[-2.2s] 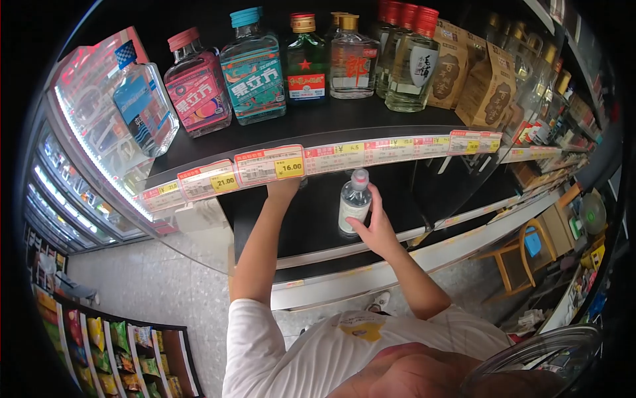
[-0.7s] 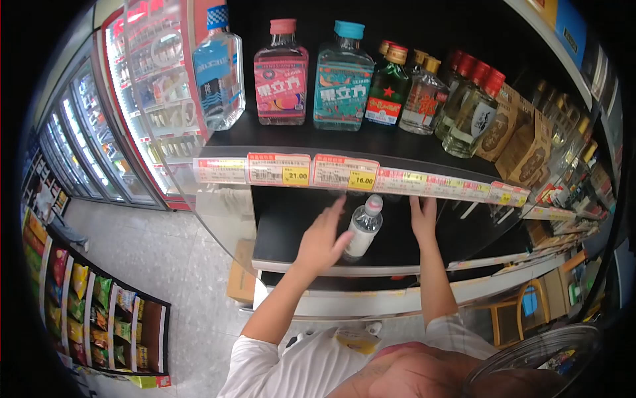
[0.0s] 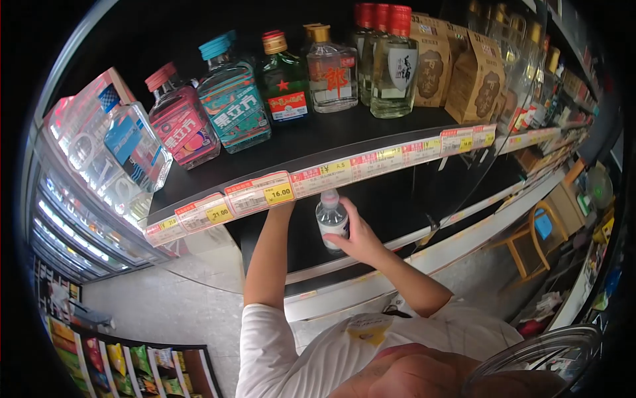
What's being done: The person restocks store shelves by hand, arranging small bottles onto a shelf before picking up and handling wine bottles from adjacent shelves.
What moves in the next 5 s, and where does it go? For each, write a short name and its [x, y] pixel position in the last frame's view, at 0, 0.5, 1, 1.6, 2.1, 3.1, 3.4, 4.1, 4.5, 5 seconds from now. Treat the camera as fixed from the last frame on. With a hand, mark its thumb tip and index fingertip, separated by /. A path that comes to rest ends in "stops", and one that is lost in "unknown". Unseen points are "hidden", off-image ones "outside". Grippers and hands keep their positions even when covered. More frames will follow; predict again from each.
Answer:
clear bottle with white and blue label: hidden [301, 214] [319, 220] [328, 217] [333, 238] [279, 294] [273, 279] hidden hidden hidden
clear bottle with pale green label: [332, 221] [383, 188] hidden hidden [360, 167] [360, 167] [360, 167] [360, 167] [360, 167] [372, 167]
left hand: [304, 182]/[290, 166] [302, 204]/[289, 199] [332, 234]/[302, 208] [342, 233]/[313, 207] [338, 250]/[325, 221] [311, 318]/[295, 307] [313, 323]/[306, 315] [324, 315]/[323, 310] [357, 291]/[365, 288] [381, 181]/[363, 156]
right hand: [325, 239]/[339, 197] [382, 173]/[391, 155] [383, 154]/[385, 144] [375, 156]/[377, 147] [349, 253]/[333, 219] [296, 290]/[289, 278] [282, 269]/[287, 265] [296, 279]/[298, 271] [369, 226]/[364, 220] [365, 146]/[370, 130]

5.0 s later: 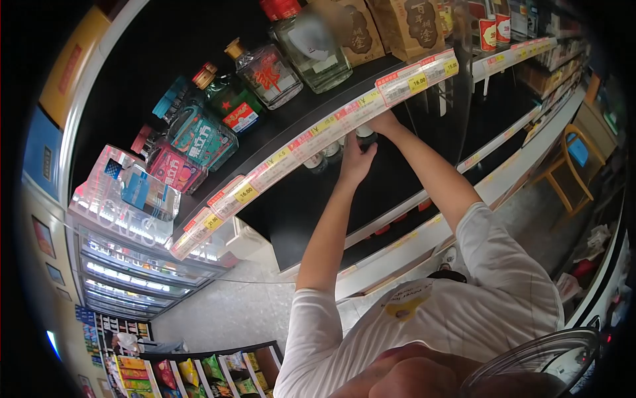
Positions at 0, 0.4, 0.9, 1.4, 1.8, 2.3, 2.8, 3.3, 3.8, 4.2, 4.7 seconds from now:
clear bottle with pale green label: [366, 133] [372, 131] [349, 243] [332, 287] [328, 263] [324, 246] hidden hidden hidden hidden hidden
left hand: [376, 145]/[354, 126] [379, 150]/[357, 127] [360, 267]/[340, 236] [334, 300]/[325, 283] [350, 281]/[334, 271] [355, 294]/[346, 284] [359, 299]/[352, 289] [355, 288]/[363, 281] [331, 179]/[334, 159] [355, 144]/[340, 129] [359, 155]/[337, 137]
right hand: [352, 116]/[354, 99] [366, 134]/[368, 105] [373, 251]/[370, 220] [344, 295]/[322, 287] [331, 269]/[327, 255] [319, 242]/[324, 234] [310, 232]/[314, 227] [344, 264]/[342, 258] [352, 148]/[351, 134] [334, 120]/[336, 113] [344, 140]/[347, 119]

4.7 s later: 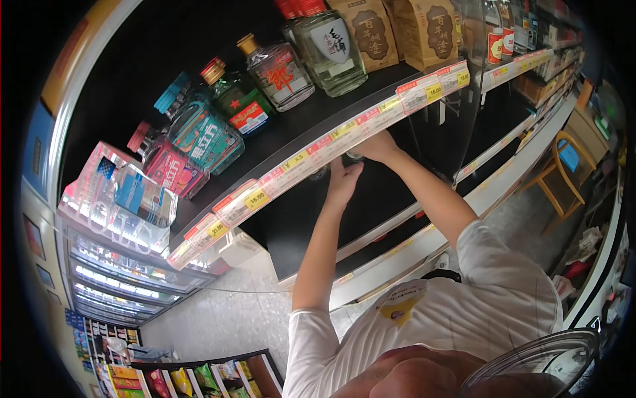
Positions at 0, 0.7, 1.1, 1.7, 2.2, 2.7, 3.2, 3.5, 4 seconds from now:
clear bottle with pale green label: [355, 153] [353, 286] [331, 297] [328, 265] [322, 258] hidden hidden hidden hidden
left hand: [361, 163]/[339, 144] [361, 317]/[339, 288] [346, 309]/[324, 293] [352, 284]/[332, 277] [361, 298]/[349, 288] [361, 296]/[355, 285] [346, 277]/[354, 262] [332, 209]/[329, 184] [336, 208]/[322, 187]
right hand: [347, 147]/[349, 126] [370, 302]/[346, 276] [345, 303]/[323, 293] [334, 271]/[328, 257] [320, 252]/[324, 247] [326, 255]/[323, 246] [345, 227]/[329, 214] [323, 140]/[324, 129] [332, 144]/[329, 130]

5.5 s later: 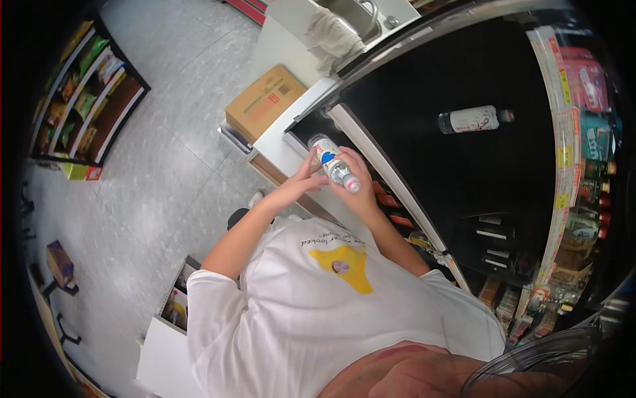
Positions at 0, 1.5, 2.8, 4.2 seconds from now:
clear bottle with white and pink label: [474, 119] [474, 119] [476, 195] hidden
left hand: [324, 177]/[316, 149] [374, 218]/[383, 221] [380, 227]/[388, 223] [306, 208]/[313, 211]
right hand: [332, 182]/[338, 157] [456, 208]/[451, 199] [460, 202]/[496, 191] [333, 138]/[335, 135]

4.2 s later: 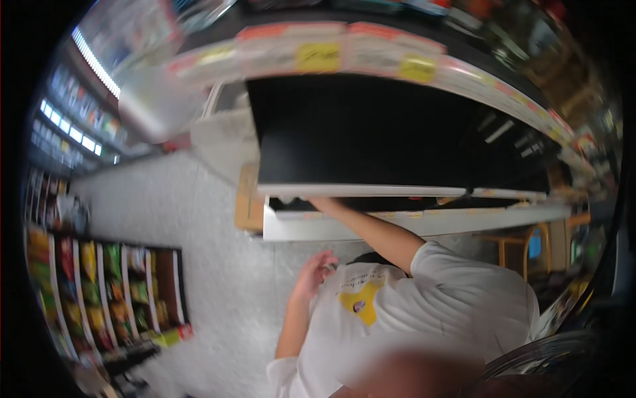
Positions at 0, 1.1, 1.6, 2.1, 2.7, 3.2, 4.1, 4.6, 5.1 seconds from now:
dark wine bottle with red foil and white label: hidden [504, 135] [504, 135] [504, 135] [504, 135] [504, 135] [504, 135] [504, 135] [518, 151]
left hand: [320, 257]/[330, 253] [367, 269]/[366, 269] [386, 296]/[382, 292] [399, 287]/[396, 285] [440, 249]/[434, 250] [441, 274]/[438, 274] [432, 285]/[429, 282] [524, 206]/[524, 196] [517, 157]/[514, 135]
right hand: [298, 193]/[301, 187] [393, 274]/[392, 272] [432, 338]/[427, 340] [434, 323]/[433, 319] [482, 274]/[479, 274] [497, 246]/[495, 247] [491, 244]/[485, 246] [535, 146]/[532, 132] [499, 108]/[501, 102]

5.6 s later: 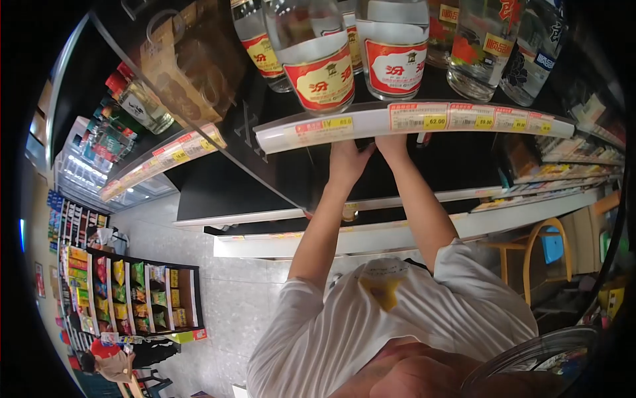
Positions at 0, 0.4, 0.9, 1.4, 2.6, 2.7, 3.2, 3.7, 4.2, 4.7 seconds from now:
dark wine bottle with red foil and white label: [383, 162] [396, 180] [409, 253] [360, 285] [187, 185] [186, 181] [243, 147] [231, 149] [213, 154] [213, 154]
left hand: [373, 146]/[361, 121] [387, 198]/[368, 149] [341, 214]/[367, 213] [314, 257]/[338, 256] [196, 250]/[209, 248] [192, 247]/[204, 246] [198, 247]/[210, 246] [207, 254]/[222, 255] [241, 266]/[256, 271] [357, 288]/[367, 295]
right hand: [370, 114]/[372, 105] [411, 168]/[409, 178] [471, 278]/[457, 279] [368, 328]/[361, 318] [180, 177]/[177, 180] [179, 170]/[177, 172] [229, 117]/[232, 109] [217, 121]/[225, 111] [227, 248]/[230, 250] [348, 295]/[359, 299]

